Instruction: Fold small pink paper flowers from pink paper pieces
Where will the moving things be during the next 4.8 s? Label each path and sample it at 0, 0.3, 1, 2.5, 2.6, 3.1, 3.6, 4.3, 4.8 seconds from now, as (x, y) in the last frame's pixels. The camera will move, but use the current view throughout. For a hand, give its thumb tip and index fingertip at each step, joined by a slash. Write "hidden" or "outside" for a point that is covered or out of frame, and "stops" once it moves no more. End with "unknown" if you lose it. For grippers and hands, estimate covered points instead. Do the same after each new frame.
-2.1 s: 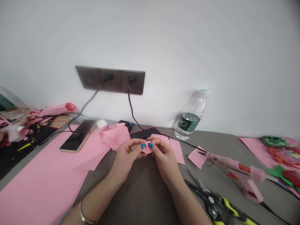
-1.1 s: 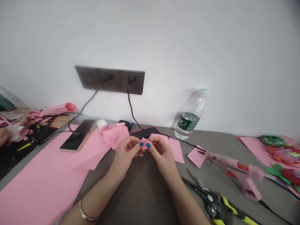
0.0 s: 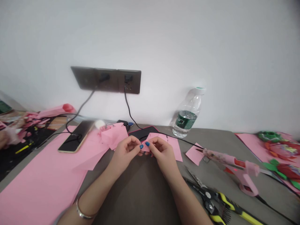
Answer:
left hand: (144, 145)/(141, 147) (144, 144)/(140, 145) (145, 146)/(140, 144) (145, 145)/(141, 154) (145, 145)/(140, 154) (139, 142)/(139, 144) (143, 143)/(143, 144) (144, 146)/(148, 143) (141, 146)/(147, 141)
right hand: (146, 141)/(147, 146) (146, 141)/(148, 147) (146, 141)/(148, 149) (144, 143)/(145, 149) (144, 142)/(145, 149) (147, 141)/(144, 139) (148, 143)/(147, 138) (148, 144)/(145, 143) (148, 144)/(147, 141)

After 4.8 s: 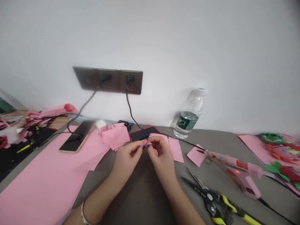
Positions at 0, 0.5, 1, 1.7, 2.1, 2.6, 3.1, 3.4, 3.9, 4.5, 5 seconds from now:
left hand: (142, 147)/(148, 142) (146, 145)/(147, 145) (146, 146)/(145, 139) (146, 145)/(147, 140) (143, 142)/(144, 137) (144, 143)/(143, 142) (145, 145)/(144, 145) (145, 144)/(145, 145) (147, 147)/(145, 149) (146, 145)/(145, 149) (141, 141)/(140, 148)
right hand: (150, 145)/(148, 141) (151, 144)/(148, 142) (152, 145)/(147, 143) (152, 144)/(147, 143) (147, 145)/(142, 143) (149, 143)/(147, 140) (147, 144)/(147, 146) (147, 143)/(147, 145) (147, 143)/(147, 149) (147, 144)/(146, 145) (144, 148)/(140, 142)

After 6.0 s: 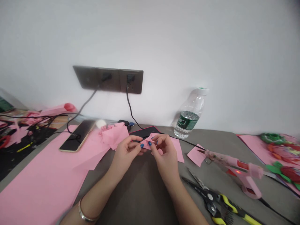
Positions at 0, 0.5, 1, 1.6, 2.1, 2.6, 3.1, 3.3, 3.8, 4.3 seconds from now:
left hand: (145, 144)/(142, 142) (144, 145)/(142, 147) (143, 142)/(140, 146) (143, 143)/(143, 144) (144, 142)/(145, 140) (141, 143)/(142, 139) (139, 143)/(141, 139) (140, 142)/(139, 138) stops
right hand: (152, 143)/(157, 146) (151, 144)/(150, 143) (151, 144)/(150, 145) (144, 145)/(145, 146) (147, 143)/(149, 146) (146, 144)/(144, 142) (146, 144)/(143, 145) (145, 145)/(143, 145) (143, 146)/(144, 146) (142, 146)/(143, 146)

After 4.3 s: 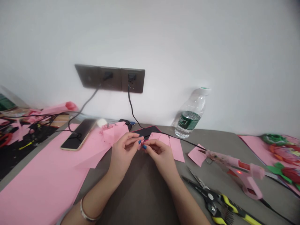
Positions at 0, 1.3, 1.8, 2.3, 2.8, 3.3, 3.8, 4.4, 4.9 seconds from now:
small folded pink paper: (142, 144) (143, 144) (144, 144) (141, 143) (142, 145) (143, 146) (144, 145) (145, 144) (147, 147)
left hand: (140, 141)/(139, 137) (141, 142)/(142, 136) (143, 143)/(143, 139) (141, 140)/(139, 136) (143, 142)/(139, 134) (144, 142)/(141, 134) (145, 141)/(142, 134) (146, 144)/(142, 137) (146, 144)/(143, 136)
right hand: (143, 145)/(144, 145) (145, 143)/(145, 144) (145, 145)/(149, 147) (148, 147)/(142, 147) (146, 151)/(142, 152) (144, 148)/(145, 150) (146, 145)/(149, 147) (147, 143)/(149, 146) (149, 141)/(151, 144)

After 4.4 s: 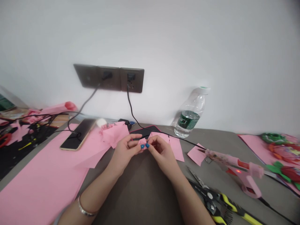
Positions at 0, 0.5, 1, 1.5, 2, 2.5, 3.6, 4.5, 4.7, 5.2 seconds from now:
left hand: (145, 143)/(142, 137) (146, 144)/(142, 135) (145, 145)/(144, 139) (138, 144)/(142, 143) (139, 145)/(146, 147) (143, 144)/(143, 144) (144, 142)/(142, 146) (143, 143)/(142, 152) (143, 143)/(141, 155) (147, 144)/(143, 157)
right hand: (147, 142)/(149, 145) (148, 141)/(151, 143) (149, 140)/(150, 137) (140, 148)/(144, 149) (142, 145)/(145, 150) (145, 142)/(145, 146) (144, 143)/(145, 145) (146, 142)/(145, 144) (147, 141)/(147, 143) (146, 142)/(146, 147)

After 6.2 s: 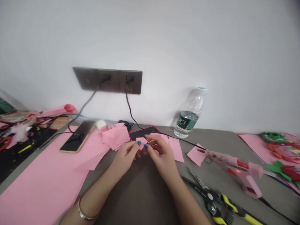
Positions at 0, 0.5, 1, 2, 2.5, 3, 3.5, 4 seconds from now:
left hand: (142, 142)/(143, 154) (143, 142)/(146, 145) (142, 141)/(142, 150) (145, 144)/(147, 146) (146, 146)/(145, 149) (144, 143)/(145, 146) (144, 143)/(147, 144) (145, 144)/(144, 151)
right hand: (147, 144)/(145, 138) (147, 146)/(144, 143) (146, 147)/(142, 142) (149, 143)/(149, 147) (148, 143)/(148, 147) (146, 143)/(144, 144) (146, 144)/(147, 148) (146, 144)/(146, 151)

